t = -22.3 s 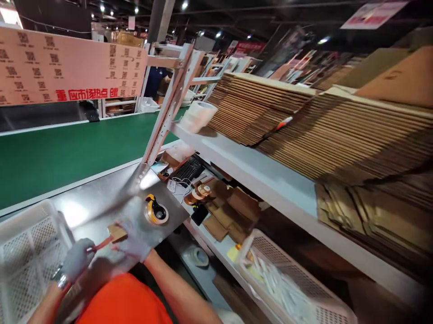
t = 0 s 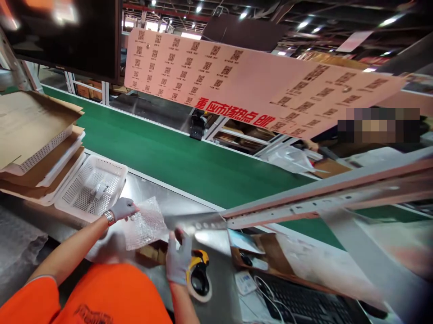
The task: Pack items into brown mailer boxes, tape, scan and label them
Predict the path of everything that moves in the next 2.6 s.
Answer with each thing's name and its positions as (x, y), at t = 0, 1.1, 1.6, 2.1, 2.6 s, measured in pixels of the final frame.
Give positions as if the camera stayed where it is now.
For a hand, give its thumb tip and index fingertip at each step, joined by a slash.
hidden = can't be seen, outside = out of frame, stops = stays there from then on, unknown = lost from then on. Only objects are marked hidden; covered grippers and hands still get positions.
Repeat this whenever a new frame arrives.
bubble wrap pouch: (145, 224) (155, 226) (154, 229) (152, 233) (151, 227)
slim red packaged item: (100, 192) hidden (112, 181) (141, 234) (141, 231)
right hand: (171, 230)/(173, 227) (161, 229)/(162, 237) unknown

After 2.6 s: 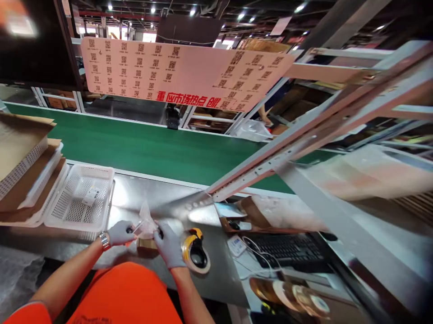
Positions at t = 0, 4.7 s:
right hand: (156, 231)/(152, 223) (148, 253)/(145, 242)

